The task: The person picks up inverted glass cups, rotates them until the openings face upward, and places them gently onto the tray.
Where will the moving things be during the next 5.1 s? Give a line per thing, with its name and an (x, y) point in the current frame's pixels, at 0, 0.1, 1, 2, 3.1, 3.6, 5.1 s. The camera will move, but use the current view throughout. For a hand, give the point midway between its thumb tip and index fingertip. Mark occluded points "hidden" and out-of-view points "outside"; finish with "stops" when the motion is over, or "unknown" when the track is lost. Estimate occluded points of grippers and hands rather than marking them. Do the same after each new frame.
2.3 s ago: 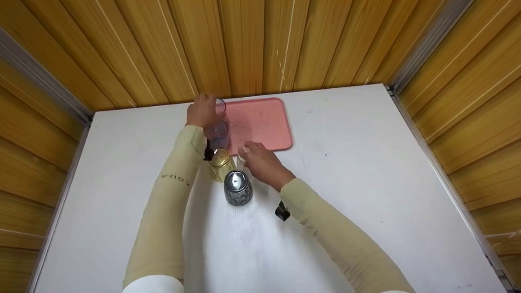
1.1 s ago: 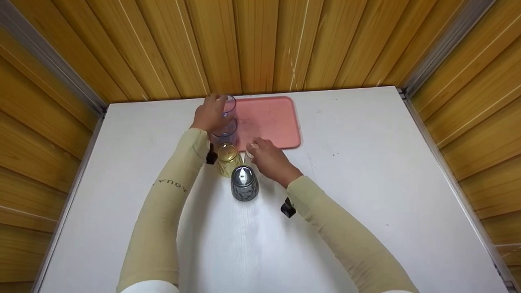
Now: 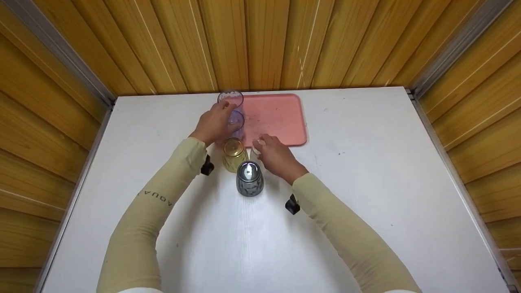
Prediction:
left hand: (243, 119) (243, 121) (247, 144) (245, 154) (245, 152) (247, 153) (255, 151)

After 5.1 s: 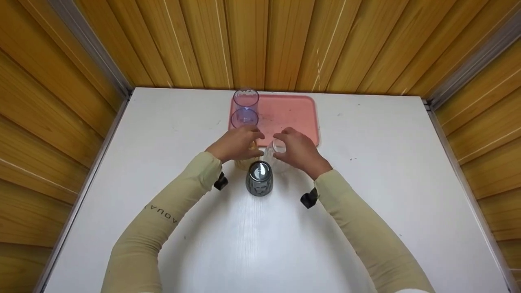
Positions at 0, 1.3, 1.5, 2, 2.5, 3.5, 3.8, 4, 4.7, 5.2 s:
clear glass cup: (275, 153) (277, 141) (278, 140) (278, 140) (278, 138) (275, 137) (275, 139) (274, 141) stops
left hand: (268, 151) (273, 146) (273, 146) (274, 145) (275, 142) (274, 140) (272, 142) (272, 144) stops
right hand: (278, 149) (282, 135) (284, 133) (286, 132) (288, 132) (288, 132) (285, 137) (282, 139) (277, 145) (278, 146)

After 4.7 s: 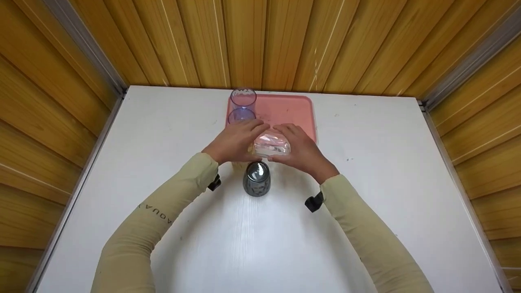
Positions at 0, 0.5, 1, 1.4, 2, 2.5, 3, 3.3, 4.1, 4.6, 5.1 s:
clear glass cup: (271, 144) (271, 144) (273, 142) (273, 140) (274, 140) (273, 141) (273, 142) (274, 142) (274, 136) stops
right hand: (275, 146) (276, 146) (278, 146) (280, 146) (281, 146) (277, 146) (278, 145) (278, 146) (281, 140) stops

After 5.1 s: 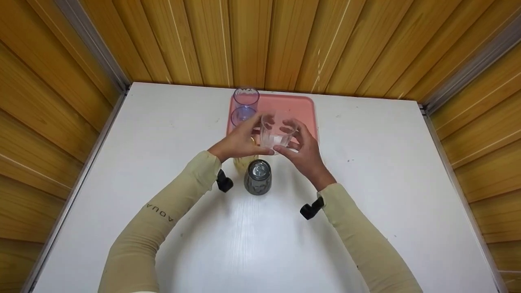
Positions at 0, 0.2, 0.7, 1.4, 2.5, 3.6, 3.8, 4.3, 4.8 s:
clear glass cup: (278, 131) (279, 131) (279, 134) (281, 139) (283, 141) (294, 138) (295, 137) stops
left hand: (279, 137) (280, 137) (280, 139) (278, 144) (279, 143) (277, 167) (274, 174) (272, 179) (270, 180)
right hand: (285, 135) (286, 135) (288, 133) (286, 138) (287, 142) (297, 138) (296, 138) (299, 136) (301, 135)

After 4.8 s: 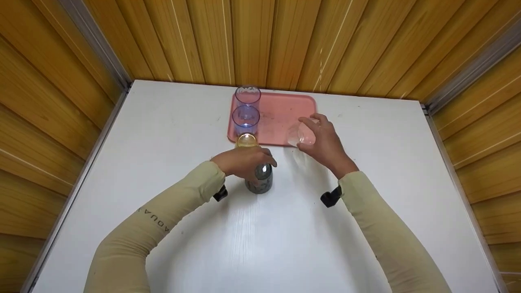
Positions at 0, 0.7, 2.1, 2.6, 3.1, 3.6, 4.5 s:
right hand: (302, 134) (304, 134) (304, 134) (305, 133) (305, 132) (305, 129) (308, 122)

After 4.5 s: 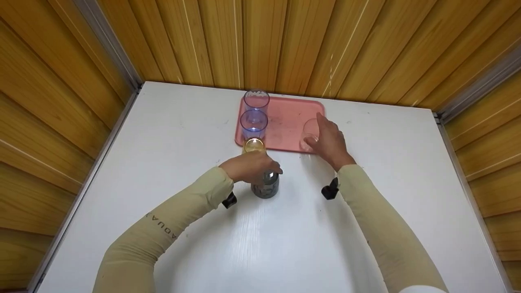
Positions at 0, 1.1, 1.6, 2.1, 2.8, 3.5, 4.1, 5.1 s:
dark grey glass cup: (265, 182) (265, 182) (266, 182) (272, 180) (278, 173) (283, 168) (284, 162) (287, 154)
left hand: (276, 182) (276, 182) (277, 183) (279, 178) (284, 172) (286, 168) (286, 163) (285, 152)
right hand: (316, 128) (318, 127) (317, 127) (318, 128) (313, 130) (307, 137) (303, 143) (295, 157)

